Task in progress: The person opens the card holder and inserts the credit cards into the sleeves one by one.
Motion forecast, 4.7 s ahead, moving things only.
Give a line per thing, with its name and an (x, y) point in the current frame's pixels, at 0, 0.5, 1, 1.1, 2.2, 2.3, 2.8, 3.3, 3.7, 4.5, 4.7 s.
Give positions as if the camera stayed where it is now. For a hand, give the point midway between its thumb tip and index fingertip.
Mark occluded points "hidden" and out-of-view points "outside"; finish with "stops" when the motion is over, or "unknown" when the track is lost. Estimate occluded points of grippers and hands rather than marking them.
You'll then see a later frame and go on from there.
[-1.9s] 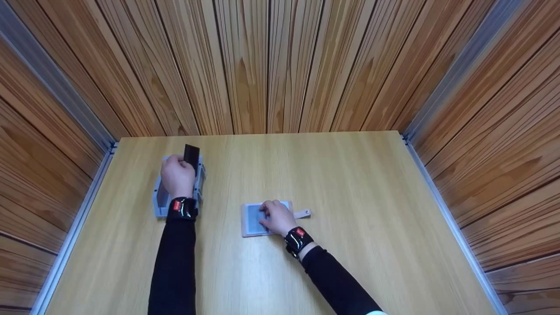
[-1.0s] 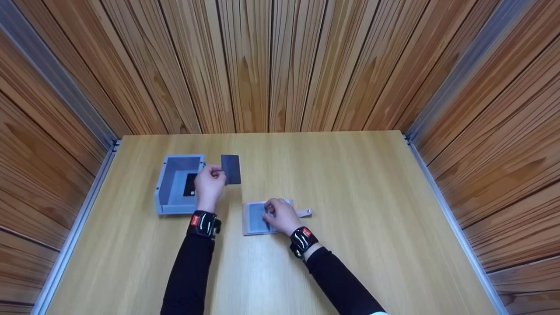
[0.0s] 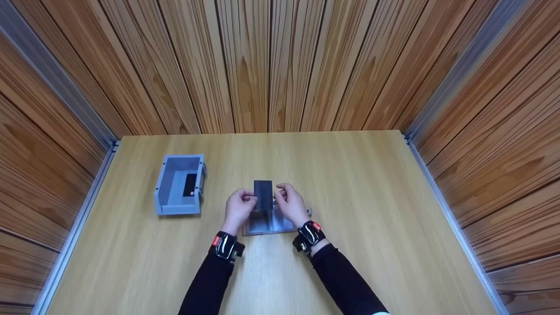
dark gray credit card: (263, 195) (267, 198) (268, 197) (270, 197) (276, 212) (276, 212) (276, 214) (276, 214) (274, 214) (267, 216) (264, 216)
left hand: (258, 197) (262, 200) (262, 199) (260, 198) (249, 210) stops
right hand: (280, 190) (278, 192) (280, 192) (281, 192) (284, 205) (284, 205) (284, 206) (284, 206) (281, 207) (275, 208) (274, 210)

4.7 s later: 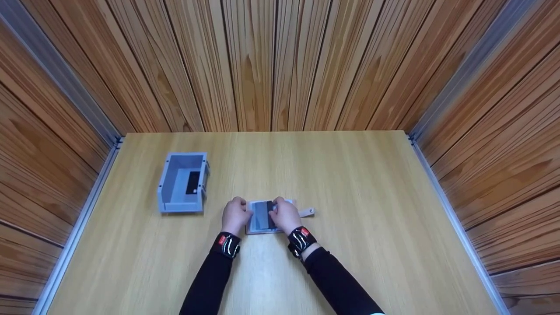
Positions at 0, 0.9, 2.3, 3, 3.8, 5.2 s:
left hand: (252, 209) (252, 209) (252, 209) (253, 209) (235, 189) (186, 176)
right hand: (276, 209) (280, 206) (300, 205) stops

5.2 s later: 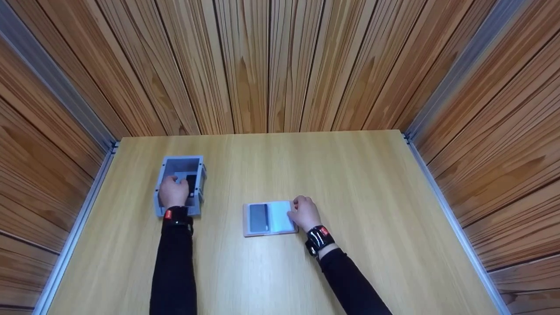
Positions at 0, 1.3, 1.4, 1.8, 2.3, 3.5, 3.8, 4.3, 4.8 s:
black credit card with chip: (191, 185) (191, 185) (191, 185) (191, 185) (192, 180) (186, 168) (183, 160) (194, 156) (216, 166)
left hand: (183, 180) (192, 187) (192, 187) (192, 186) (191, 186) (185, 174) (182, 166) (194, 163) (215, 171)

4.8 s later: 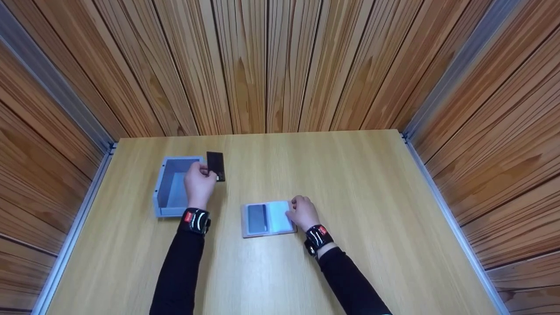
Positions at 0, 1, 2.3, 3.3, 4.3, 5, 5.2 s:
black credit card with chip: (215, 166) (247, 196) (262, 216) (270, 216) (277, 216) stops
left hand: (214, 172) (245, 202) (260, 219) (268, 220) (275, 219) (268, 213) (260, 210)

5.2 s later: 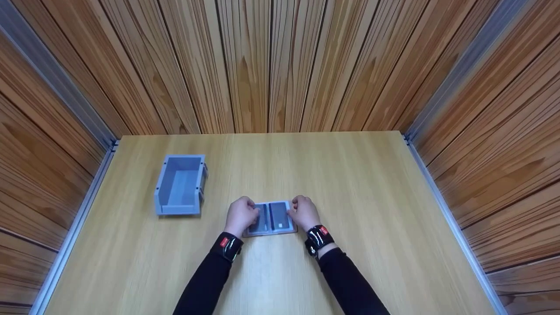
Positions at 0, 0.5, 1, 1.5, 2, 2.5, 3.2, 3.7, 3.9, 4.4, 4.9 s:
left hand: (261, 210) (247, 207) (244, 212) (247, 216) stops
right hand: (295, 208) (295, 208) (295, 208) (294, 208) (295, 208) (295, 208) (297, 208) (311, 204) (315, 208) stops

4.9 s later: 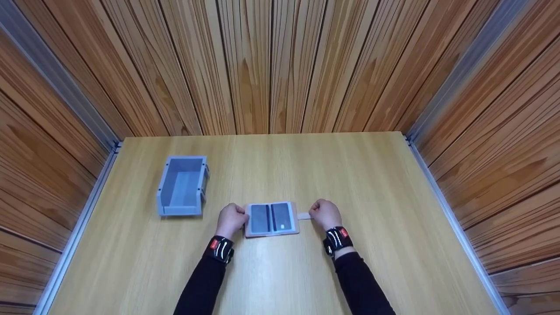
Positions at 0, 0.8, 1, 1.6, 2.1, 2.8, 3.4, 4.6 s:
pink card holder with clear sleeves: (271, 219) (274, 218) (278, 218) (282, 216) stops
left hand: (249, 216) (260, 205) (266, 205) (278, 214) (282, 218) stops
right hand: (317, 213) (316, 212) (316, 213) (316, 213) (316, 213) (316, 213) (315, 213) (292, 211)

